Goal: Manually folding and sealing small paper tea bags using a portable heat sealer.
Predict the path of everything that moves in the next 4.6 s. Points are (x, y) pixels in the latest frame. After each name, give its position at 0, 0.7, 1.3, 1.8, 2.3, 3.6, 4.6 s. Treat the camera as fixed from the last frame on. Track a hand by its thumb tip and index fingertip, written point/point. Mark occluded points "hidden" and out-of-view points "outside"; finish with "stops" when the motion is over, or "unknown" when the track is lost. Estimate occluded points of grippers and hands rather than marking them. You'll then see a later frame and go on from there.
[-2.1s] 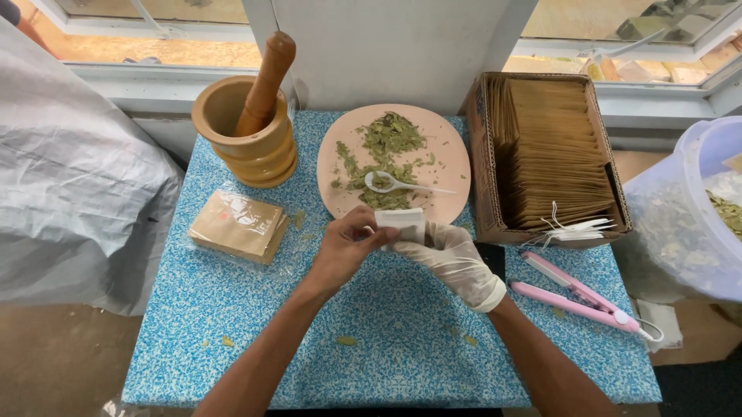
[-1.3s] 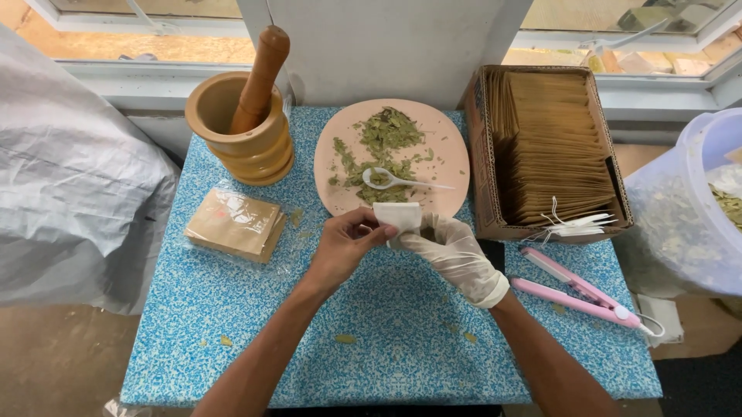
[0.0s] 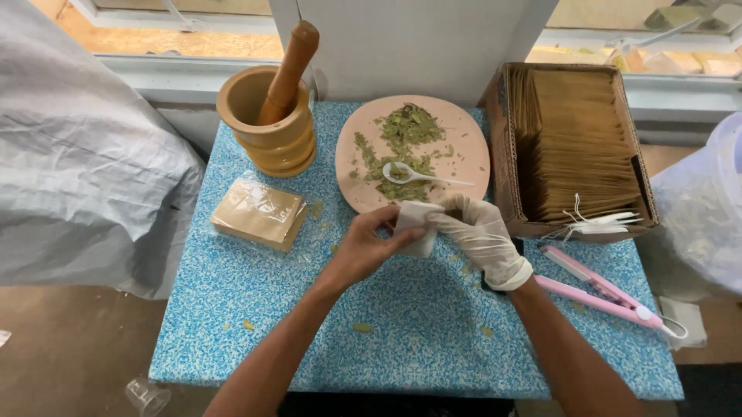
white paper tea bag: (417, 227) (414, 226) (411, 226) (411, 224) (407, 217) (420, 251) (421, 252)
pink handheld heat sealer: (597, 291) (596, 290) (596, 289) (532, 258) (468, 205) (465, 234) (465, 235)
left hand: (421, 235)/(416, 225) (413, 224)/(415, 212) (410, 224)/(412, 212) (410, 223)/(411, 212) (412, 216)/(408, 214) (423, 237)/(423, 230) (425, 239)/(425, 233)
right hand: (424, 214)/(428, 206) (526, 281)/(538, 271) (562, 303)/(592, 258) (499, 281)/(522, 227) (439, 228)/(459, 180) (432, 247)/(449, 217) (432, 247)/(448, 219)

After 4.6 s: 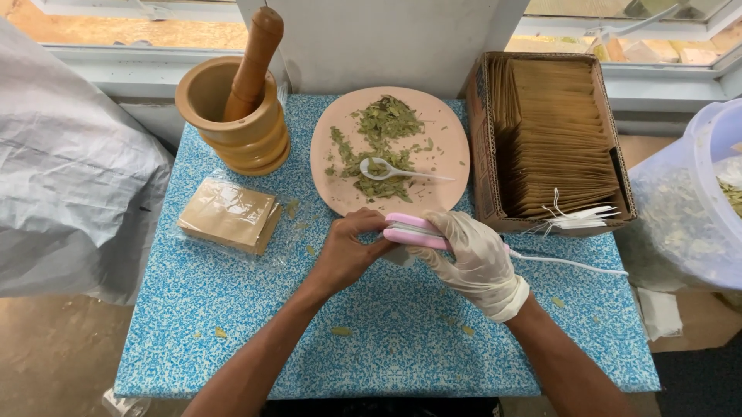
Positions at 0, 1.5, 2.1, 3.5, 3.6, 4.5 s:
white paper tea bag: (398, 251) (397, 250) (399, 250) (393, 235) (399, 233) (404, 237)
pink handheld heat sealer: (437, 236) (438, 235) (439, 236) (444, 232) stops
left hand: (401, 238)/(402, 231) (400, 235)/(400, 231) (401, 237)/(399, 235) (407, 256)/(403, 242) (401, 245)/(398, 232) (397, 236)/(395, 235)
right hand: (409, 246)/(425, 216) (410, 244)/(428, 216) (410, 245)/(427, 221) (421, 238)/(433, 218) stops

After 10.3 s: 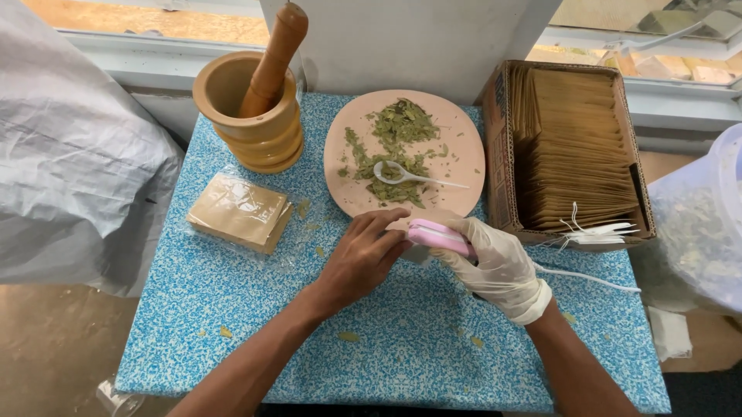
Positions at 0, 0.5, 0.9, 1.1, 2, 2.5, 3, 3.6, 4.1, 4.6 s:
pink handheld heat sealer: (458, 242) (459, 242) (452, 233) (448, 228) (454, 240) stops
left hand: (409, 241)/(406, 237) (407, 241)/(403, 238) (400, 235)/(397, 233) (397, 232)/(393, 230) (404, 241)/(401, 237) stops

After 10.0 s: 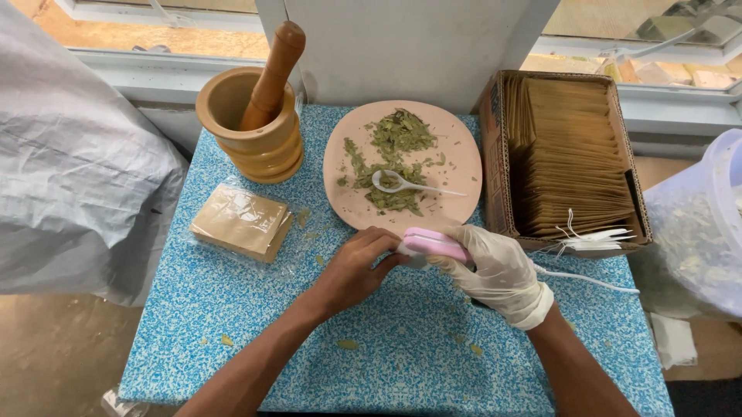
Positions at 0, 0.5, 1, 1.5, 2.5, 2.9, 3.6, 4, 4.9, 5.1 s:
right hand: (426, 257)/(443, 232) (420, 258)/(436, 233) (425, 257)/(440, 233) (428, 258)/(442, 234) (427, 256)/(443, 232) (421, 259)/(435, 235) (413, 258)/(428, 232) (421, 260)/(434, 236) (408, 259)/(422, 233) (422, 261)/(434, 239)

